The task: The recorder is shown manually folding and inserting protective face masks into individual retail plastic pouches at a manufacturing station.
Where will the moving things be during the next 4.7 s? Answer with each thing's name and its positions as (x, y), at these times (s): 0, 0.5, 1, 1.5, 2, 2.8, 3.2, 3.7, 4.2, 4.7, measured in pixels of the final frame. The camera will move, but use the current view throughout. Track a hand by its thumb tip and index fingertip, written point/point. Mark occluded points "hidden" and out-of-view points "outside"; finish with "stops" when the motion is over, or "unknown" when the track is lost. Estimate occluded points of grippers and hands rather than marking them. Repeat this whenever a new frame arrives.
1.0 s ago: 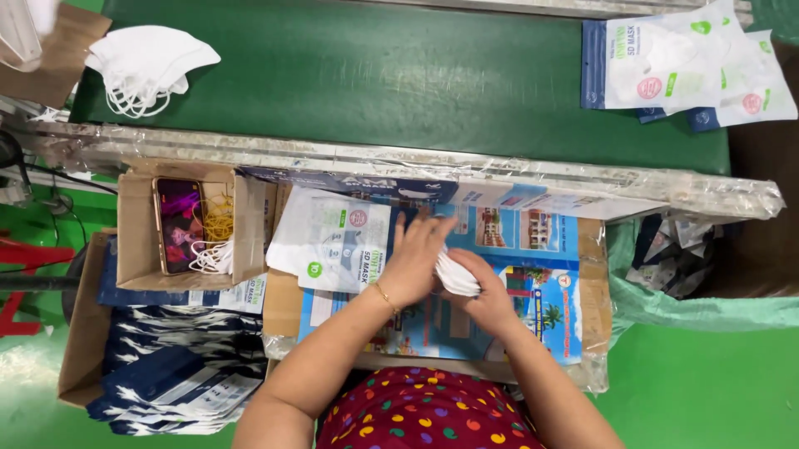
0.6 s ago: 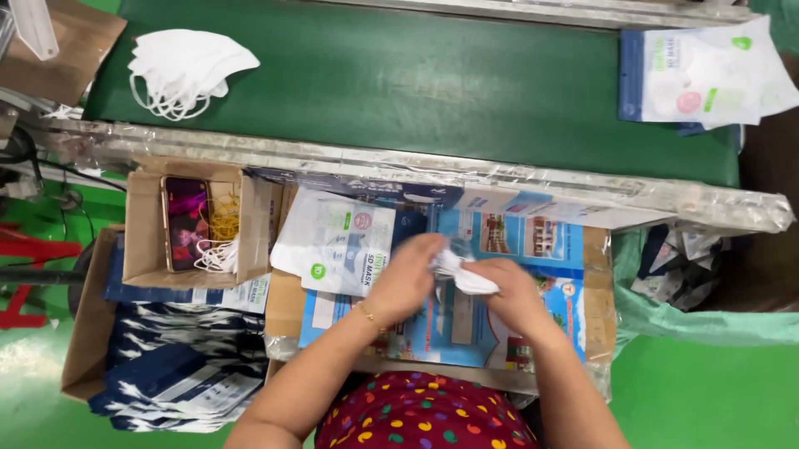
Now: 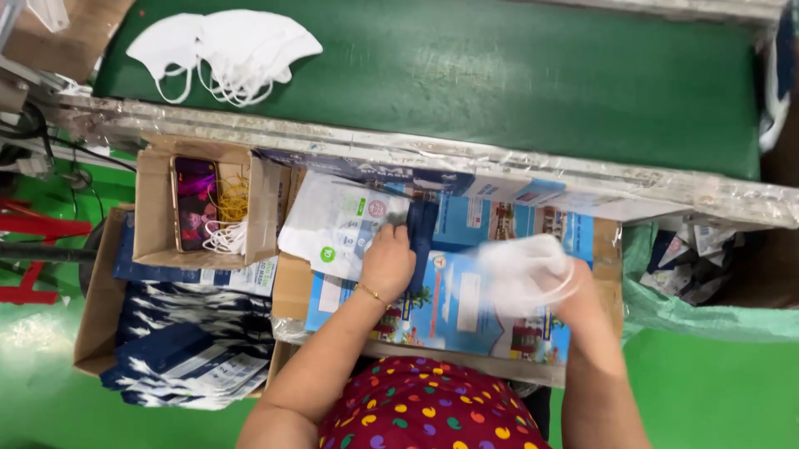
stack of white face masks: (524, 272) (437, 282) (460, 276) hidden hidden hidden hidden hidden hidden hidden
white and navy plastic pouch: (368, 234) (400, 235) (426, 282) (441, 301) (440, 311) (676, 68) stops
stack of white face masks: (253, 49) (253, 49) (253, 49) (253, 49) (253, 49) (271, 39) (429, 147) (475, 270) (624, 374) (528, 257)
white and navy plastic pouch: hidden (373, 235) (373, 235) (373, 235) (373, 235) (373, 235) (373, 235) (373, 235) (381, 239) (375, 251)
left hand: (406, 250)/(403, 233) (426, 273)/(415, 270) (442, 267)/(435, 230) (449, 292)/(445, 267) (444, 287)/(440, 283) (298, 77)/(248, 26) (401, 176)/(414, 158) (458, 298)/(477, 229) (414, 257)/(409, 233) (417, 260)/(410, 237)
right hand: (528, 298)/(529, 285) (441, 281)/(443, 266) (453, 300)/(445, 291) (457, 306)/(456, 296) (455, 290)/(450, 281) (542, 246)/(531, 231) (501, 243)/(516, 195) (457, 292)/(494, 234) (511, 310)/(507, 298) (521, 279)/(518, 257)

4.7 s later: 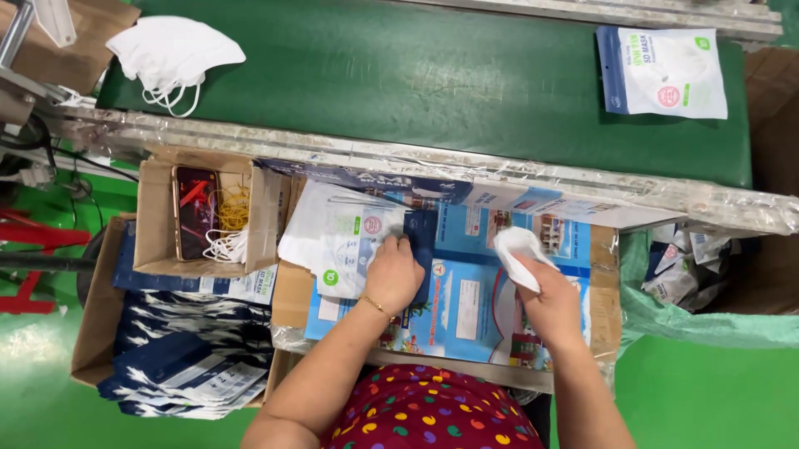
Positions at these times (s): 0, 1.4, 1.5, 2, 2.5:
stack of white face masks: (522, 256) (462, 284) hidden hidden hidden
white and navy plastic pouch: (370, 252) (425, 299) (437, 317) (418, 332) (489, 207)
left hand: (412, 261)/(405, 239) (438, 286)/(428, 260) (451, 307)/(445, 286) (443, 297)/(436, 291) (308, 250)/(308, 223)
right hand: (516, 279)/(513, 257) (471, 302)/(460, 294) (467, 323)/(450, 309) (461, 299)/(456, 290) (559, 220)/(536, 217)

